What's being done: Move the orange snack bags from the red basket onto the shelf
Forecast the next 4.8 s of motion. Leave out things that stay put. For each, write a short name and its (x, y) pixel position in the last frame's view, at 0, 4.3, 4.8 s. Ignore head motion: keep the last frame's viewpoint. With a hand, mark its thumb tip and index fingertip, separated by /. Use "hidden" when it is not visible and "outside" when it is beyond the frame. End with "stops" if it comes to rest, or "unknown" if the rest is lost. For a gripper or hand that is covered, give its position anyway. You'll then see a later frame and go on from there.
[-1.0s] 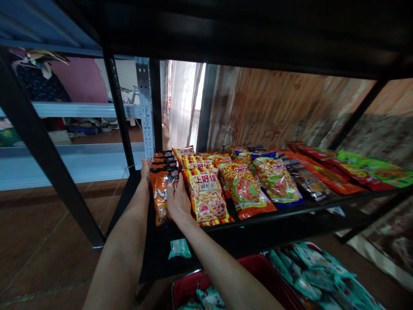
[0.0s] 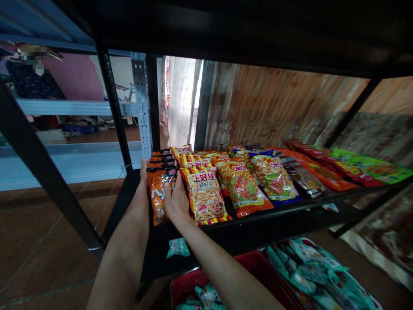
left hand: (141, 159)/(153, 158) (178, 163)/(187, 163) unknown
right hand: (168, 184)/(179, 173) (217, 197)/(220, 181) (217, 194)/(220, 180)

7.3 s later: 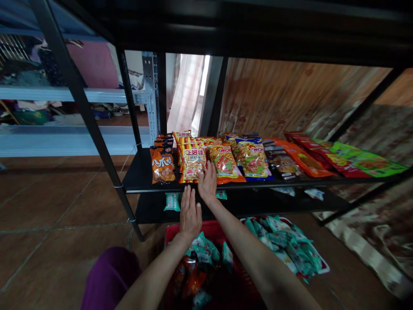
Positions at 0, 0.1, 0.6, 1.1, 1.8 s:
left hand: (197, 204)/(194, 189) (196, 210)/(193, 195) (152, 176)/(145, 167) (155, 170)/(150, 161) (157, 164)/(154, 158)
right hand: (203, 172)/(208, 161) (202, 176)/(206, 164) (168, 174)/(172, 162) (168, 165)/(173, 157) (168, 164)/(174, 155)

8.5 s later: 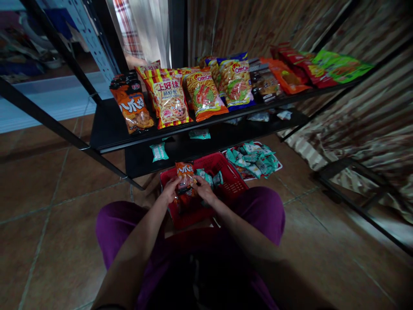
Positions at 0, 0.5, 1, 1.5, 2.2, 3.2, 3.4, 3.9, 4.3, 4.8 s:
orange snack bag: (185, 177) (182, 172) (183, 177) (182, 176) (187, 179) (181, 177) (177, 175) (159, 153) (150, 137) (148, 122)
right hand: (191, 183)/(191, 179) (190, 180)/(196, 176) (193, 189)/(197, 184) (195, 190)/(197, 184) (191, 154)/(194, 153) (179, 145)/(182, 146) (177, 142)/(180, 142) (178, 141)/(173, 146) (165, 152)/(168, 151) (160, 145)/(168, 142)

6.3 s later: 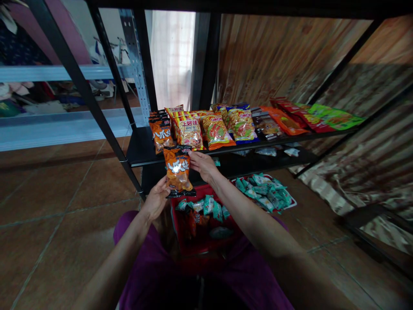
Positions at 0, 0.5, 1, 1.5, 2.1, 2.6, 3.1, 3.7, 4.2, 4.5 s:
orange snack bag: (179, 171) (179, 174) (182, 175) (177, 177) (168, 171) (174, 172) (175, 172) (172, 177) (171, 174) (171, 173)
left hand: (174, 189)/(174, 175) (173, 193)/(172, 179) (174, 192)/(171, 175) (173, 182)/(170, 171) (166, 178)/(161, 166) (169, 178)/(162, 168) (167, 170)/(167, 167) (154, 159)/(159, 163) (145, 161)/(152, 161) (144, 157)/(150, 158)
right hand: (188, 151)/(188, 154) (187, 153)/(188, 155) (187, 152)/(189, 155) (183, 155)/(184, 159) (186, 183)/(187, 183) (190, 185)/(186, 184) (191, 192)/(184, 188) (183, 199)/(176, 197) (184, 202)/(176, 193) (184, 194)/(186, 191)

